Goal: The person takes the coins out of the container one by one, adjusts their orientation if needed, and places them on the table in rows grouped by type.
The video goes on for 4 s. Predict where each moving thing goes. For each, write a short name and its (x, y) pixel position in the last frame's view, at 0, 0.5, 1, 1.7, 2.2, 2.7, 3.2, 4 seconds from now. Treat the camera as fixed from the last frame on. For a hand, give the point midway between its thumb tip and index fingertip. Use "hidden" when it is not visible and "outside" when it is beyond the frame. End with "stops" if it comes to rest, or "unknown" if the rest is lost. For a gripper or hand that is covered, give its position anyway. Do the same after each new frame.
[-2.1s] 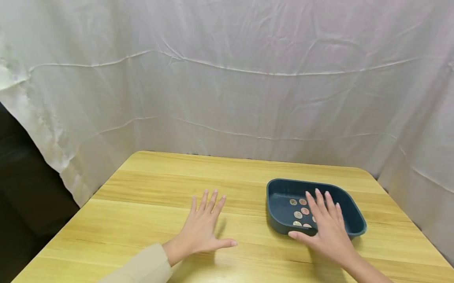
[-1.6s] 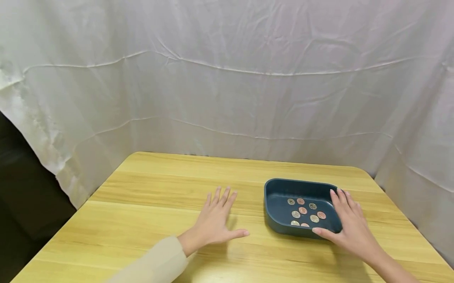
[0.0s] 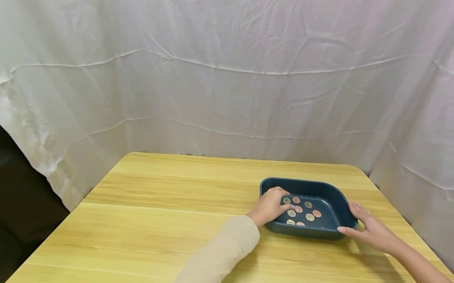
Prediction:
silver coin: (292, 213) (292, 213) (290, 215) (287, 217) (286, 218) (285, 218) (285, 212) (261, 192)
left hand: (293, 201) (292, 207) (293, 211) (288, 218) (285, 220) (283, 216) (283, 210) (260, 192)

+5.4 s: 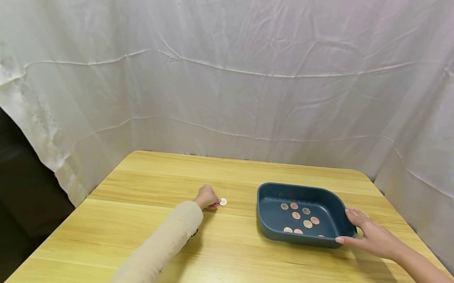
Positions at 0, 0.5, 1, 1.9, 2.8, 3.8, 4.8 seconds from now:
pale gold-silver coin: (288, 230) (288, 230) (288, 230) (288, 230) (288, 230) (287, 230) (289, 219)
left hand: (221, 203) (222, 202) (229, 195) (274, 201) (292, 230) (288, 230) (289, 216)

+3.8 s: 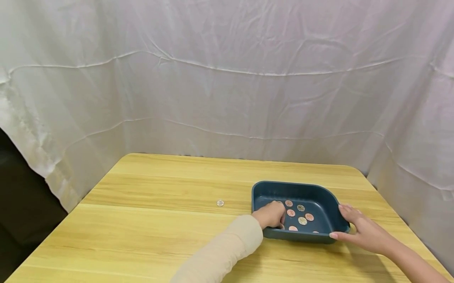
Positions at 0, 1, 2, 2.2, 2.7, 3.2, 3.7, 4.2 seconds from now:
pale gold-silver coin: (282, 227) (284, 217) (253, 199) (244, 200) (224, 199) (209, 198) (208, 202) (209, 203)
left hand: (283, 228) (283, 214) (252, 197) (243, 198) (222, 199) (208, 198) (208, 202) (208, 202)

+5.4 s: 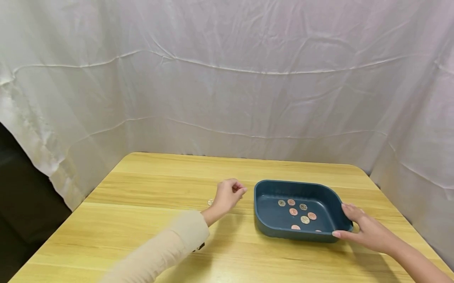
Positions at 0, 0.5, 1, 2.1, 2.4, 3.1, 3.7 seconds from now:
copper coin: (295, 227) (295, 227) (295, 227) (295, 227) (295, 227) (295, 226) (296, 214)
left hand: (247, 190) (277, 200) (302, 214) unknown

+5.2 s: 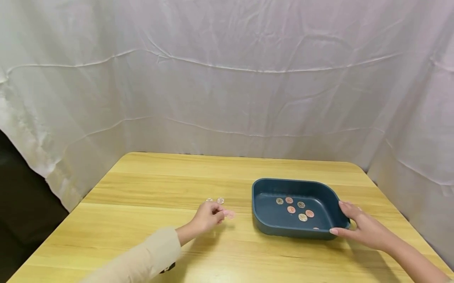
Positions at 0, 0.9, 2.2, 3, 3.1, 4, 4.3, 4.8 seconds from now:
copper coin: (230, 214) (220, 218) hidden hidden hidden (221, 219) stops
left hand: (227, 215) (217, 219) (251, 203) (285, 195) (287, 194) (294, 207) (294, 208) unknown

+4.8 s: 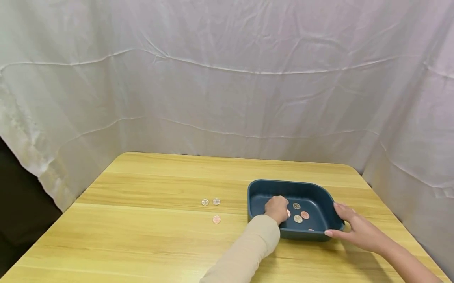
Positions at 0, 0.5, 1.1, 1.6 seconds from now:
copper coin: hidden hidden (284, 206) (276, 201)

